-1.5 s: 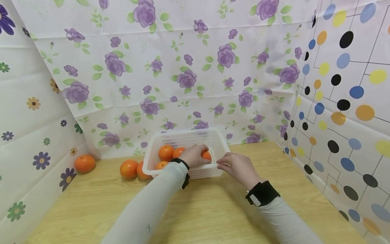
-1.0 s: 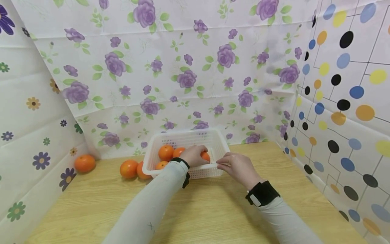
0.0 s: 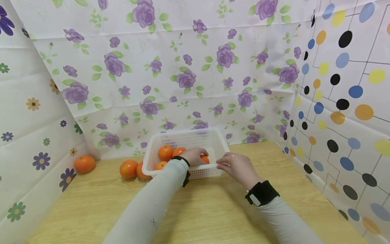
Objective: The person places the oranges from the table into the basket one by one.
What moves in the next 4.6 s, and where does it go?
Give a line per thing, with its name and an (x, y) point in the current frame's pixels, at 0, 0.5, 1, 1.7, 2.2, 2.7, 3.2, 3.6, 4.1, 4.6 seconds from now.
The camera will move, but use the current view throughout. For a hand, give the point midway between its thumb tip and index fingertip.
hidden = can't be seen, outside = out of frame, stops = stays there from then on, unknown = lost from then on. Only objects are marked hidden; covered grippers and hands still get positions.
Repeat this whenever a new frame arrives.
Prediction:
left hand: (205, 159) (205, 160) (205, 159) (204, 155) (202, 151) (193, 152) (183, 154) (179, 155) (168, 155) (161, 151)

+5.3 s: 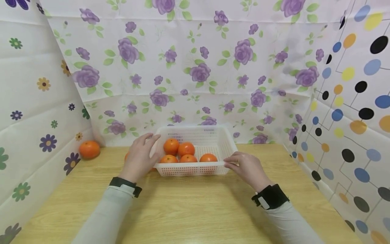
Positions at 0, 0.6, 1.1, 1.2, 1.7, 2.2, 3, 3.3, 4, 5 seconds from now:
left hand: (158, 144) (149, 143) (141, 147) (141, 149) (142, 151) (141, 153) (140, 155) stops

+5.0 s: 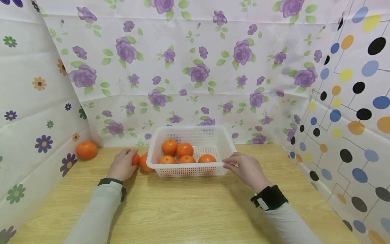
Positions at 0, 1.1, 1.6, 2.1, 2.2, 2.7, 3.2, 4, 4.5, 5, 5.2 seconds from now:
orange: (133, 160) (133, 160) (132, 158) (132, 156) (132, 155) (131, 153) (131, 151) (132, 148) (133, 146) (135, 144) (137, 143)
left hand: (136, 157) (137, 156) (136, 155) (136, 152) (136, 152) (135, 150) (135, 148) (136, 145) (137, 143) (139, 142) (140, 142)

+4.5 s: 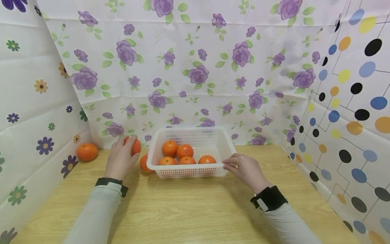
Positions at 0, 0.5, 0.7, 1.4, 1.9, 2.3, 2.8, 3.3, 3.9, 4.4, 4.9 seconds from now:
orange: (133, 147) (135, 145) (137, 145) (139, 144) (148, 143) (153, 143) (158, 143) (166, 144) (175, 145) (179, 144) (184, 144)
left hand: (137, 145) (139, 143) (141, 143) (143, 142) (151, 141) (157, 141) (162, 142) (170, 144) (179, 145) (183, 143) (187, 143)

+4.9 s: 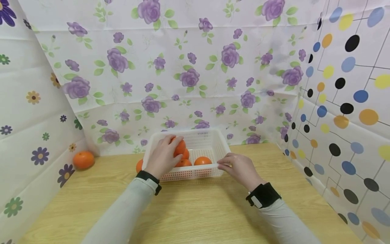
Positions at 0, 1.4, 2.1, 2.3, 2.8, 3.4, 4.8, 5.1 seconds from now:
orange: (178, 146) (189, 143) (193, 142) (194, 142) (195, 141) (195, 142) (198, 147) (198, 149)
left hand: (181, 145) (193, 142) (197, 141) (197, 140) (199, 140) (198, 140) (201, 147) (200, 148)

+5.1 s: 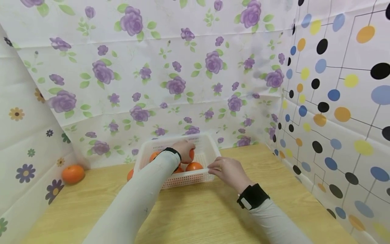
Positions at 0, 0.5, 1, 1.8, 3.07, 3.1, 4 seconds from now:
orange: (188, 154) (188, 156) (189, 157) (189, 161) stops
left hand: (191, 153) (191, 154) (191, 156) (190, 158) (188, 156) (187, 156) (182, 150)

